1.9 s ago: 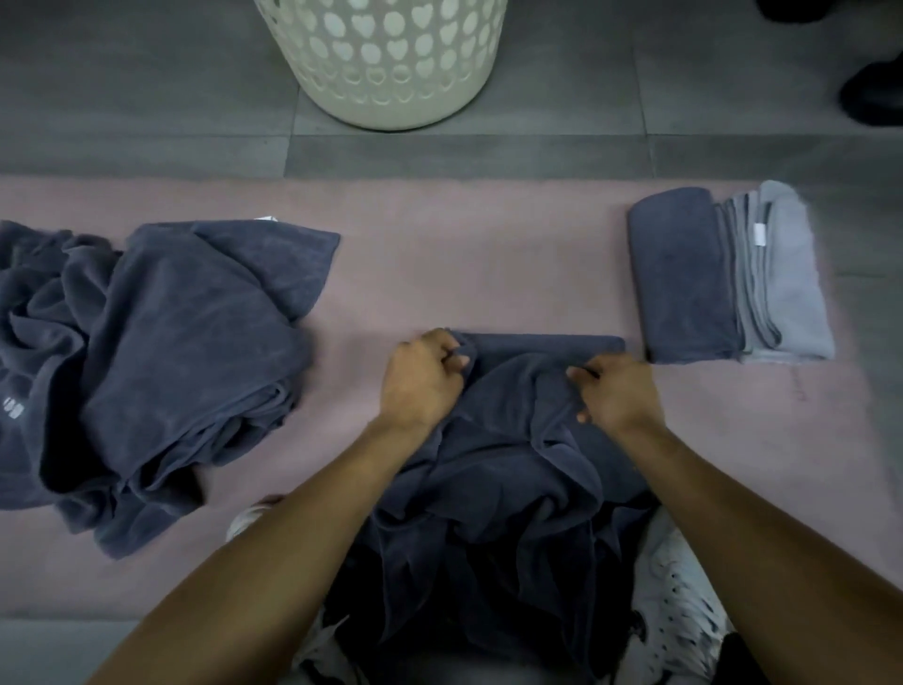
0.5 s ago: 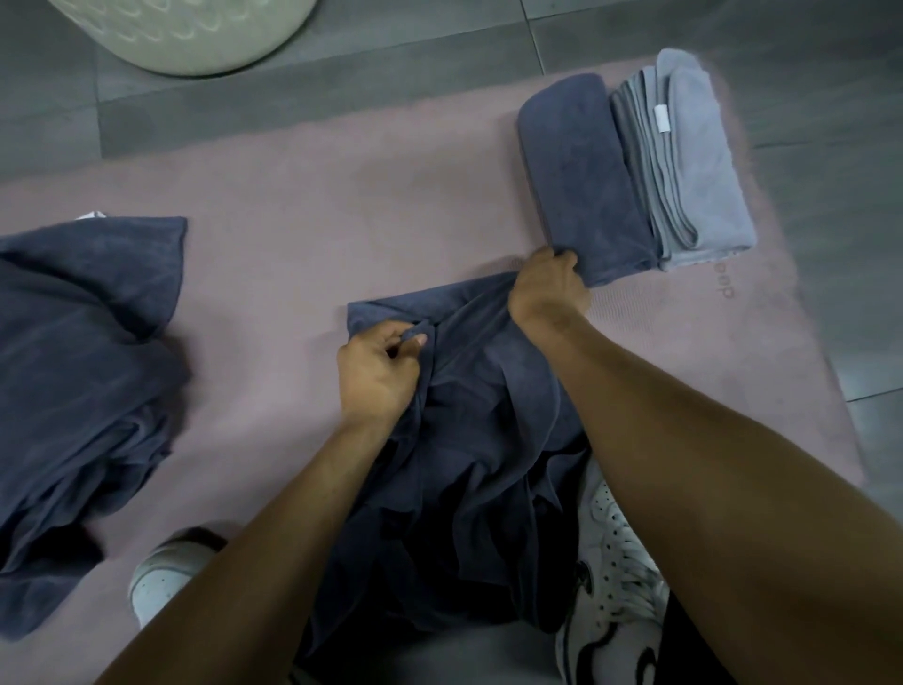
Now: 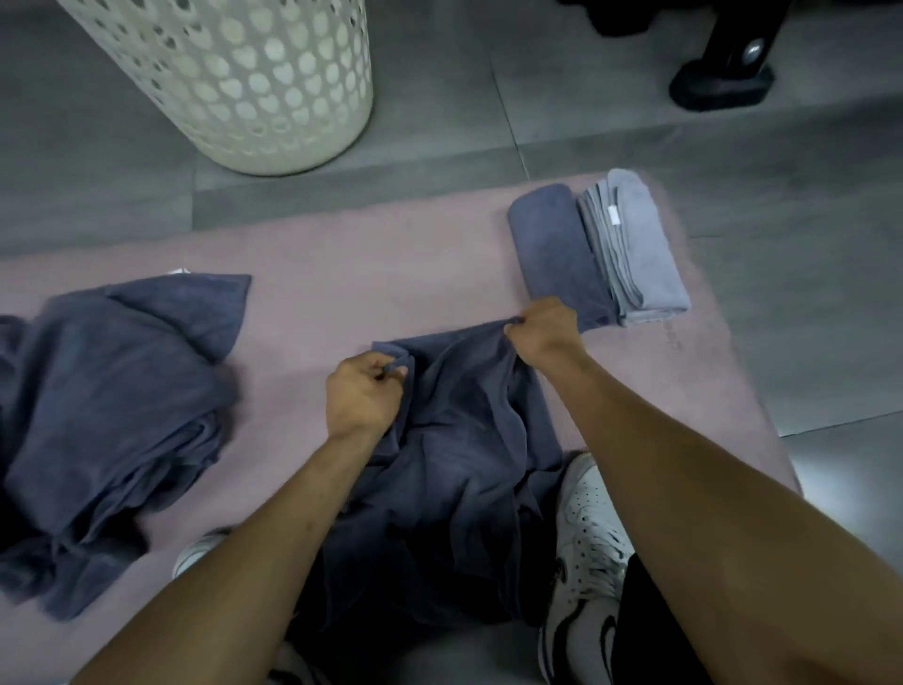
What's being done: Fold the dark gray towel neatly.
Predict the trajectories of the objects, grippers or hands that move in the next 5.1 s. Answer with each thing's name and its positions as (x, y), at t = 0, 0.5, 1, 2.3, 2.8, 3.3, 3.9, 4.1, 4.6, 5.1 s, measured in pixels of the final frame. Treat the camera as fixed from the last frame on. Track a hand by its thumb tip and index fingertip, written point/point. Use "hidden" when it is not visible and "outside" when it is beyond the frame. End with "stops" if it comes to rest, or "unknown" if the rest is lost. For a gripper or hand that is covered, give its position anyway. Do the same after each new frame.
dark gray towel: (449, 466) (417, 471) outside (375, 566) (388, 476) (413, 422) (429, 424) (424, 421) (426, 413) (432, 409)
left hand: (400, 366)/(405, 369) (163, 211)/(152, 229) unknown
right hand: (514, 322)/(524, 331) (607, 174)/(594, 183) unknown

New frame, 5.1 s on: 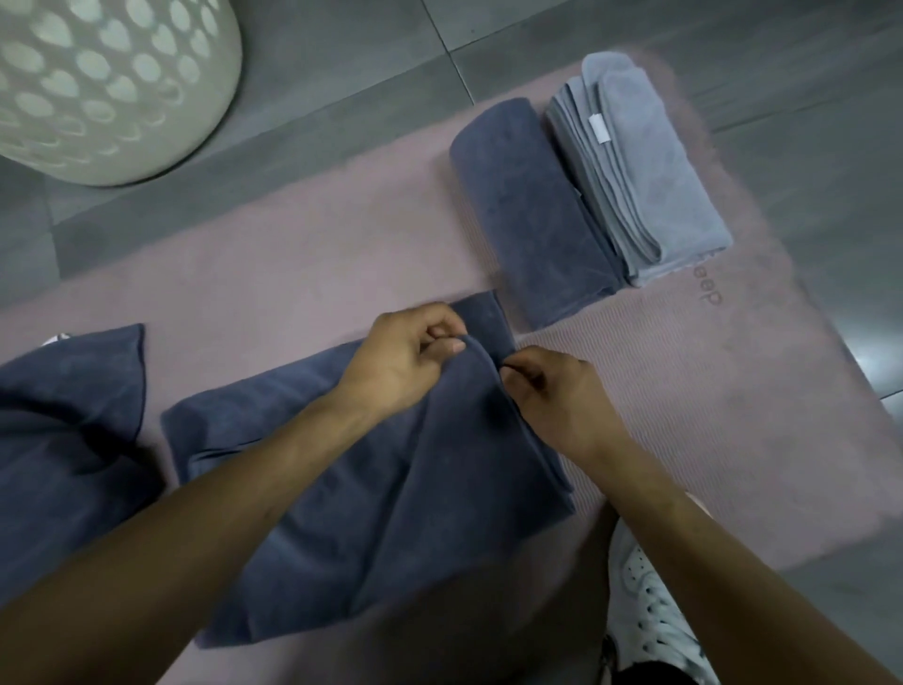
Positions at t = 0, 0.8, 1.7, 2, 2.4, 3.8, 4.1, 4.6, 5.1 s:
dark gray towel: (388, 473) (391, 471) (382, 468) (395, 447) (412, 446) (343, 460) (338, 529) hidden hidden
left hand: (455, 341)/(464, 340) (443, 352)/(450, 347) (465, 352)/(467, 345) (479, 302)/(481, 299) (477, 301)/(476, 289) (476, 375)/(474, 333) (373, 348)/(382, 339) unknown
right hand: (506, 367)/(504, 377) (471, 348)/(467, 352) (489, 344)/(477, 349) (533, 363)/(519, 365) (530, 374)/(523, 392) (548, 470)/(548, 485) (533, 439)/(554, 474) unknown

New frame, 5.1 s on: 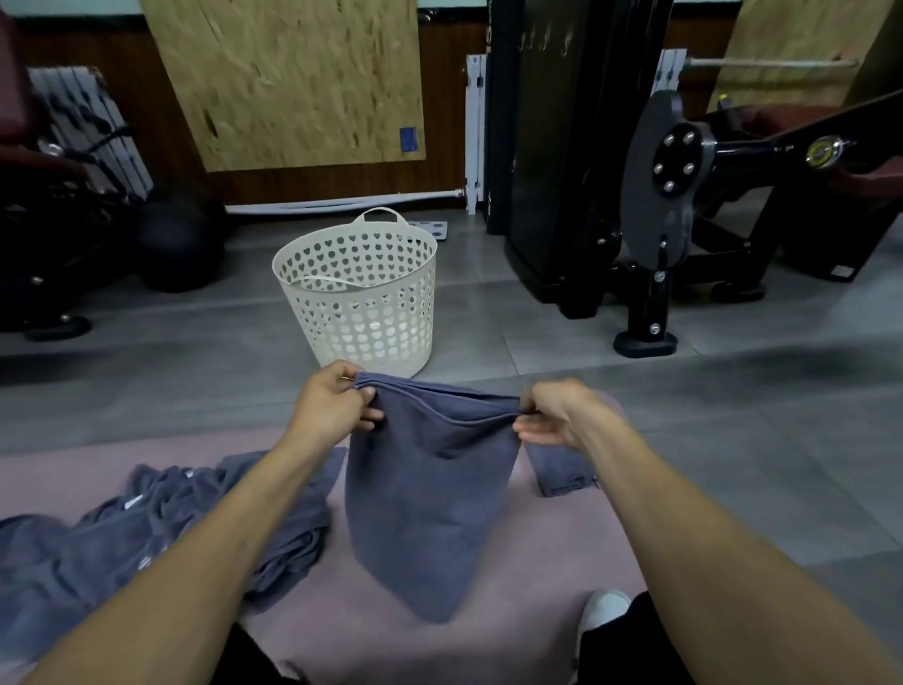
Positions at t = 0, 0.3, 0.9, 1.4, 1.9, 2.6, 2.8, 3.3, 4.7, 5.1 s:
dark gray towel: (430, 487) (440, 506) (438, 468) (436, 487) (456, 480) (438, 493) (435, 492) (439, 411) (447, 573) (448, 576)
left hand: (362, 391)/(368, 385) (366, 416)/(377, 403) (379, 407)/(379, 408) (374, 411)/(373, 410) (392, 414)/(388, 410) (373, 432)/(381, 439) (354, 415)/(364, 427) (364, 354)/(367, 360) (392, 526)/(391, 531) (404, 529)/(395, 531)
right hand: (525, 411)/(521, 409) (516, 397)/(512, 403) (534, 420)/(527, 436) (509, 412)/(521, 422) (553, 399)/(549, 401) (508, 407)/(530, 416) (502, 395)/(525, 408) (495, 349)/(489, 356) (493, 510)/(492, 517) (481, 512)/(491, 518)

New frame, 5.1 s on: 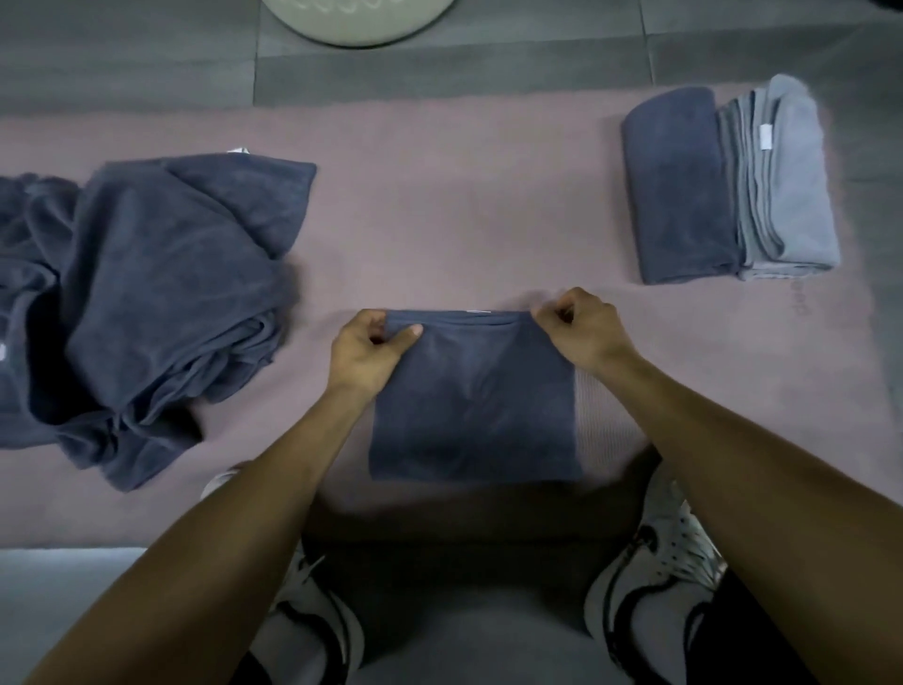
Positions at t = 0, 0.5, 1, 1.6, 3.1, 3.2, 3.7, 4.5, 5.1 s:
dark gray towel: (476, 395) (480, 394) (475, 393) (474, 395) (469, 481) (483, 479) (480, 472) stops
left hand: (413, 324)/(399, 326) (409, 337)/(418, 315) (466, 435)/(449, 388) (435, 491)/(432, 428) (391, 498)/(391, 444) (437, 501)/(439, 442) (465, 493)/(450, 439) (467, 493)/(453, 436) (456, 483)/(440, 429)
right hand: (539, 310)/(552, 317) (551, 325)/(555, 311) (499, 444)/(502, 392) (536, 502)/(520, 431) (529, 452)/(550, 424) (528, 455)/(546, 420) (547, 422)/(553, 416) (582, 410)/(573, 419) (526, 446)/(532, 399)

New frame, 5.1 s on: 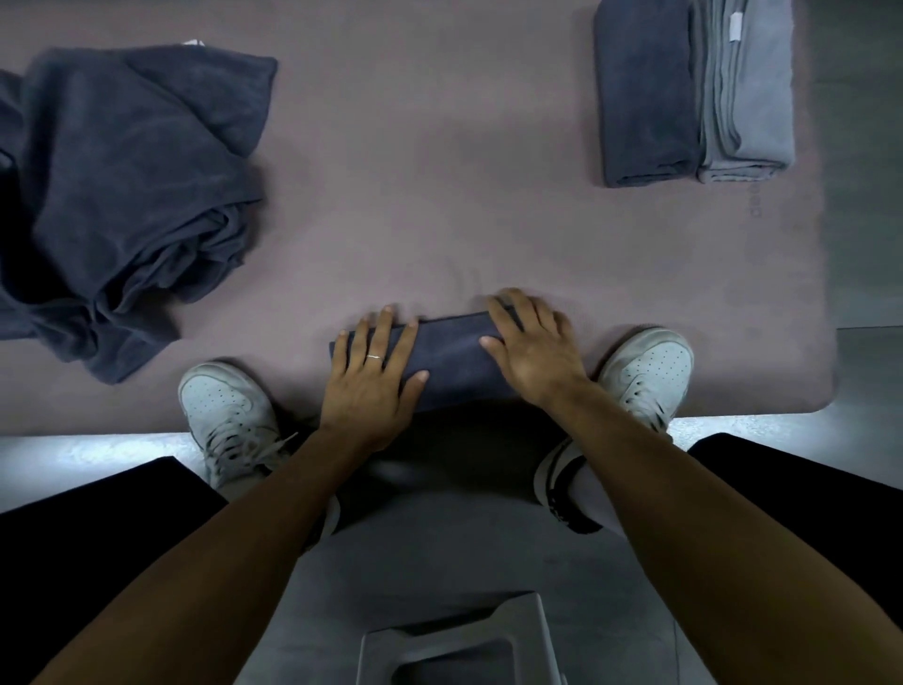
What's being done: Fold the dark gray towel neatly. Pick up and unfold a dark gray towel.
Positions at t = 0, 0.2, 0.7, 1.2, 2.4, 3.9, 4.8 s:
dark gray towel: (444, 362) (452, 364) (470, 372) (521, 324) outside (790, 40) (788, 23)
left hand: (418, 370)/(404, 324) (411, 370)/(400, 324) (450, 390)/(469, 312) (491, 338)/(486, 293) (677, 104)/(667, 39) (743, 20)/outside (685, 65)/(706, 65)
right hand: (484, 338)/(492, 298) (488, 349)/(498, 305) (515, 355)/(518, 324) (557, 344)/(543, 261) outside (792, 92)/(826, 60) (826, 103)/(795, 101)

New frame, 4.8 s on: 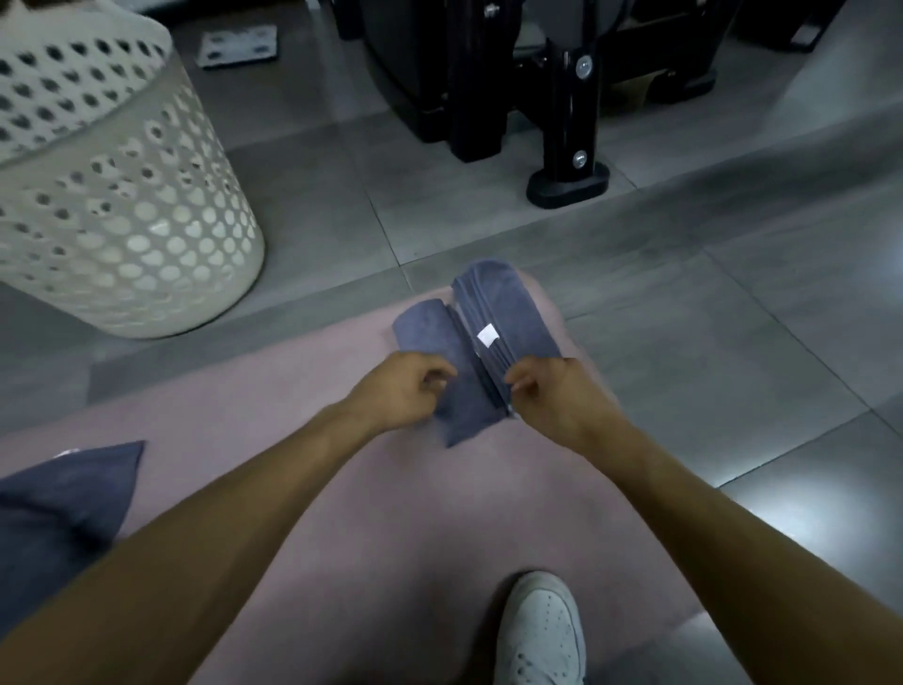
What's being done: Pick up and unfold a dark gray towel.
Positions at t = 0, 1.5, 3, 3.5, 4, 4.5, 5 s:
dark gray towel with white lettering: (59, 516) (74, 547) (134, 473) (250, 542) (306, 653) (359, 558) outside
left hand: (431, 385)/(450, 375) outside outside outside (187, 644)/(208, 608) (300, 616)/(290, 608) (123, 530)/(137, 522)
right hand: (527, 388)/(512, 388) outside outside (74, 406)/(119, 451) (329, 556)/(336, 524) (411, 676)/(413, 656) outside/(234, 607)

